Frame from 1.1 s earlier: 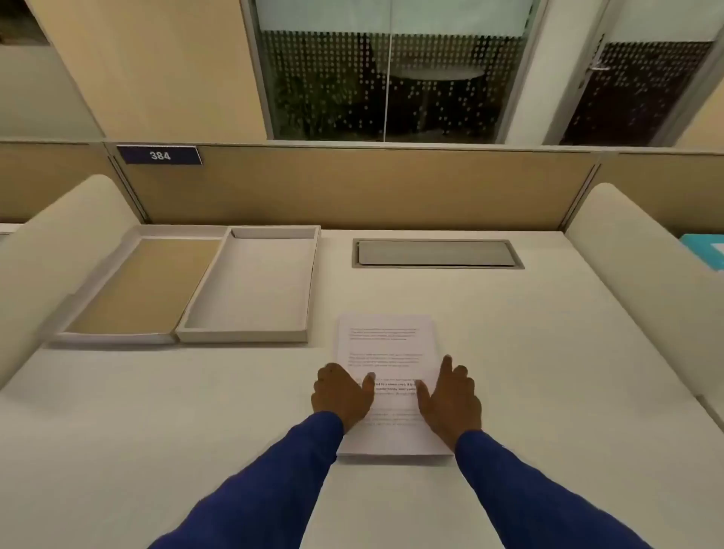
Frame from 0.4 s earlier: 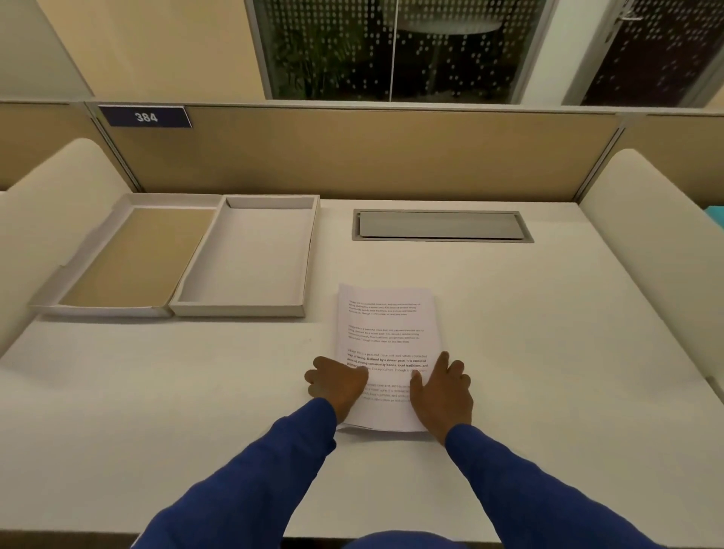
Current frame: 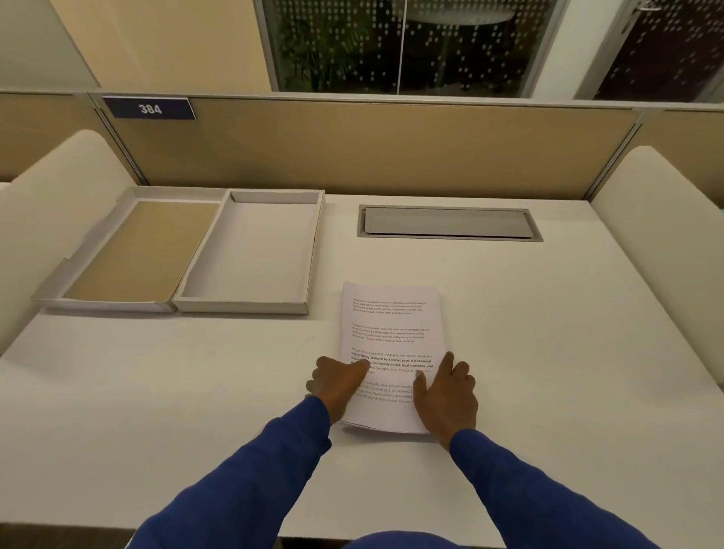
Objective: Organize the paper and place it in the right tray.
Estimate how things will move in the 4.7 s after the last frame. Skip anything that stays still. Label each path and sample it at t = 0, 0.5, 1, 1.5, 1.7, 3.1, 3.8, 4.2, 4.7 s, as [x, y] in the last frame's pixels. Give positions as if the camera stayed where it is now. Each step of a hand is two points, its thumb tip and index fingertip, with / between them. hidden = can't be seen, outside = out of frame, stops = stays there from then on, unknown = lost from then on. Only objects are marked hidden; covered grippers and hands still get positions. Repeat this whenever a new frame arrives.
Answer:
stack of printed white paper: [393, 355] [390, 356] [397, 353] [397, 326] [393, 299] [379, 301] [270, 247] [262, 243] [272, 248]
left hand: [368, 364]/[341, 366] [362, 347]/[345, 354] [362, 350]/[368, 334] [352, 334]/[358, 309] [341, 322]/[344, 291] [329, 322]/[326, 307] [230, 258]/[224, 263] [226, 251]/[219, 258] [236, 254]/[226, 260]
right hand: [421, 371]/[452, 354] [422, 370]/[452, 352] [424, 367]/[450, 358] [436, 311]/[433, 302] [430, 303]/[428, 289] [399, 330]/[405, 316] [284, 250]/[288, 249] [273, 244]/[277, 245] [280, 248]/[290, 254]

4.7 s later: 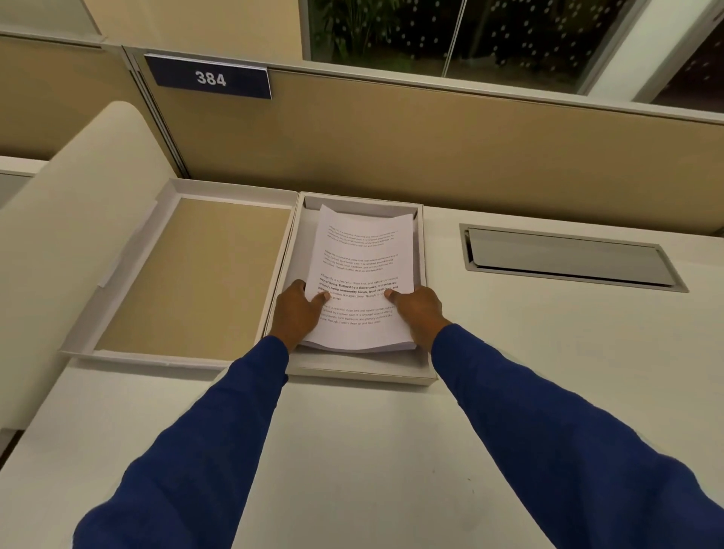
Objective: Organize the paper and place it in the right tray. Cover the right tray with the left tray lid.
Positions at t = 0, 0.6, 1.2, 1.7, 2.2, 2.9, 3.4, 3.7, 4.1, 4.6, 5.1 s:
green and white box lid with brown interior: [190, 276] [190, 276] [190, 276] [185, 276] [200, 216] [346, 268] [357, 282] [360, 285] [358, 289] stops
left hand: [326, 291]/[312, 298] [329, 300]/[296, 291] [207, 339]/[133, 348] [195, 364]/[123, 355] [242, 335]/[176, 309] [349, 372]/[313, 315] [289, 340]/[258, 326] [297, 337]/[269, 313] [297, 350]/[269, 323] [301, 352]/[272, 325] [376, 394]/[341, 351]
right hand: [385, 288]/[394, 295] [390, 287]/[408, 289] [422, 332]/[429, 319] [424, 340]/[428, 329] [422, 339]/[437, 322] [426, 288]/[426, 294] [439, 334]/[440, 325] [436, 341]/[449, 317] [424, 358]/[445, 328] [417, 358]/[440, 327] [470, 418]/[491, 375]

